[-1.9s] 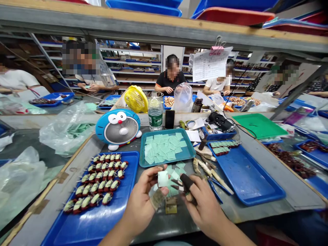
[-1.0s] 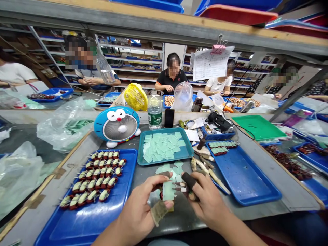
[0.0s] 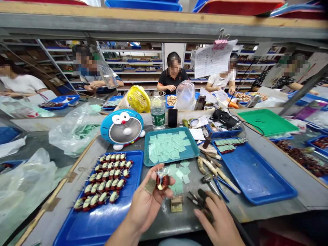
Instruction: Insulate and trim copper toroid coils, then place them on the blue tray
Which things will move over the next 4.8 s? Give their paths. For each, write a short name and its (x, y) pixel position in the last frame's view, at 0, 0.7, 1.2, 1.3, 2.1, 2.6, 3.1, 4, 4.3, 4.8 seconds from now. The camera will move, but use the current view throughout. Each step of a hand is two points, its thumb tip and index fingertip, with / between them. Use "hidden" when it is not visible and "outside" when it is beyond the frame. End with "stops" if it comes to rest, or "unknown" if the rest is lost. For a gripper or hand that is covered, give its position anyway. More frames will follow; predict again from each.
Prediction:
copper toroid coil with green insulating plate: (162, 182) (164, 184) (168, 183) (168, 183) (165, 173) (153, 168) (158, 171) (151, 179) stops
pliers with brown taped handles: (203, 208) hidden hidden hidden (198, 204) stops
blue-handled cutters: (221, 184) (221, 184) (221, 184) (221, 184) (221, 184) (229, 187) (187, 178) (177, 175) (162, 180) (162, 182)
left hand: (157, 172)/(163, 166) (157, 180)/(162, 174) (165, 190)/(165, 175) (165, 190)/(165, 176) (161, 172)/(160, 167) (149, 169)/(157, 165) (153, 171)/(156, 168) (146, 180)/(152, 171) (145, 182)/(151, 171) (146, 184)/(150, 172)
right hand: (197, 209)/(199, 197) (170, 192)/(168, 180) (172, 189)/(168, 176) (173, 189)/(168, 176) (220, 187)/(220, 182) (227, 186)/(228, 183) (184, 181)/(182, 173) (172, 183)/(169, 179) (168, 184)/(166, 182) (162, 187)/(163, 183)

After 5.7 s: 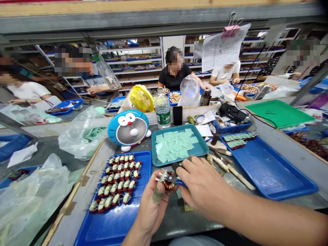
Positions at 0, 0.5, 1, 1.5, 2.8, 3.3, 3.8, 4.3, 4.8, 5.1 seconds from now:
copper toroid coil with green insulating plate: (168, 181) (170, 183) (171, 185) (172, 181) (175, 175) (178, 176) (169, 173) (170, 173) (184, 179) (183, 180)
blue-handled cutters: (179, 182) (180, 183) (188, 176) (184, 180) (189, 175) (192, 178) (228, 176) (234, 179) (235, 183) (235, 183)
left hand: (161, 180)/(168, 173) (164, 182)/(169, 176) (165, 187)/(169, 177) (168, 186)/(168, 173) (171, 184)/(167, 169) (177, 184)/(173, 166) (168, 176)/(165, 164) (172, 174)/(169, 163) (180, 182)/(184, 170) (176, 181)/(184, 175)
right hand: (181, 184)/(181, 182) (183, 183)/(185, 183) (184, 177)/(188, 181) (185, 182)/(184, 179) (179, 177)/(178, 171) (184, 176)/(181, 168) (220, 178)/(222, 174) (227, 184)/(232, 178) (190, 184)/(184, 170) (189, 184)/(185, 175)

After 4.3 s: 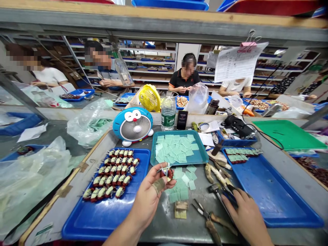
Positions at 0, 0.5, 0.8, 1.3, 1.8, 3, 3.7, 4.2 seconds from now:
copper toroid coil with green insulating plate: (167, 175) (179, 183) (179, 184) (179, 185) (183, 185) (177, 183) (179, 189) (178, 187)
left hand: (168, 176)/(167, 165) (176, 185)/(181, 175) (172, 184)/(180, 179) (174, 183)/(186, 185) (181, 195)/(183, 183) (175, 188)/(178, 179) (175, 202)/(175, 179) (174, 199)/(174, 176)
right hand: (223, 198)/(229, 192) (185, 189)/(181, 175) (184, 189)/(181, 179) (185, 192)/(182, 183) (187, 186)/(182, 181) (186, 190)/(180, 184) (187, 188)/(183, 177) (187, 185)/(181, 176)

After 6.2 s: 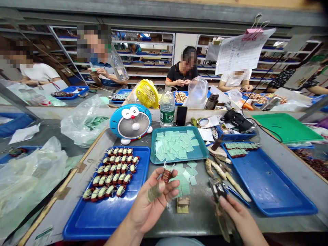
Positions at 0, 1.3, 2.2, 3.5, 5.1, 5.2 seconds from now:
copper toroid coil with green insulating plate: (167, 175) (173, 208) (172, 214) (158, 186) (184, 174) (184, 180)
pliers with brown taped handles: hidden (205, 224) (207, 232) (205, 204) (220, 197) (216, 199)
left hand: (165, 183)/(166, 171) (166, 218)/(180, 207) (170, 223)/(179, 213) (169, 190)/(166, 177) (190, 184)/(185, 171) (186, 186)/(185, 174)

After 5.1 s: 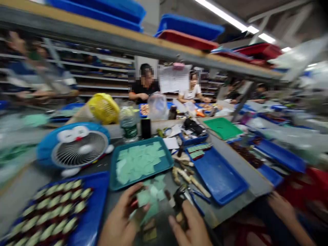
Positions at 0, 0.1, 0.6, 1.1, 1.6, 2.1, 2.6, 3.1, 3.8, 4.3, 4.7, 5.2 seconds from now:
copper toroid coil with green insulating plate: (139, 200) (139, 208) (134, 219) (136, 223) (136, 224) (134, 224) (132, 220) (129, 214) (127, 213) (123, 212) (114, 212) (121, 213)
pliers with brown taped handles: (178, 210) (175, 216) (169, 223) (176, 222) (168, 223) (167, 218) (167, 219) (173, 218) (169, 219) (170, 219) (168, 221) (168, 222)
left hand: (145, 211)/(142, 195) (141, 214)/(141, 199) (140, 223)/(136, 210) (141, 226)/(139, 214) (140, 226)/(136, 217) (138, 228)/(136, 216) (143, 222)/(137, 212) (133, 220)/(131, 200) (127, 216)/(129, 198) (125, 223)/(125, 198) (107, 212)/(120, 206) (122, 216)/(124, 198)
right hand: (188, 210)/(188, 200) (169, 223)/(170, 208) (161, 229)/(160, 210) (166, 228)/(164, 209) (166, 229)/(165, 207) (169, 220)/(161, 205) (165, 226)/(169, 226) (166, 230)/(167, 215) (162, 230)/(163, 214) (162, 230)/(165, 212) (161, 232)/(165, 214) (162, 234)/(165, 226)

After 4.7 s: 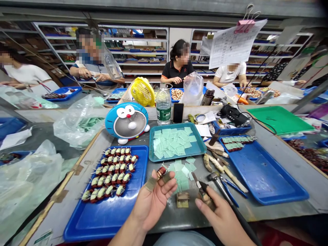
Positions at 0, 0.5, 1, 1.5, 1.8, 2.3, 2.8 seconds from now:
copper toroid coil with green insulating plate: (162, 172) (167, 175) (167, 183) (170, 188) (166, 192) (164, 194) (161, 197)
pliers with brown taped handles: (203, 194) (205, 195) (201, 193) (199, 202) (194, 216) (191, 217) (189, 221)
left hand: (157, 171)/(166, 170) (170, 177)/(167, 164) (171, 189)/(167, 175) (171, 195)/(171, 180) (162, 192)/(172, 177) (160, 193)/(169, 181) (156, 194)/(167, 183)
right hand: (198, 200)/(199, 188) (200, 201)/(201, 197) (194, 200)/(192, 188) (194, 214)/(189, 200) (189, 232)/(189, 230) (187, 235)/(187, 232) (183, 240)/(187, 241)

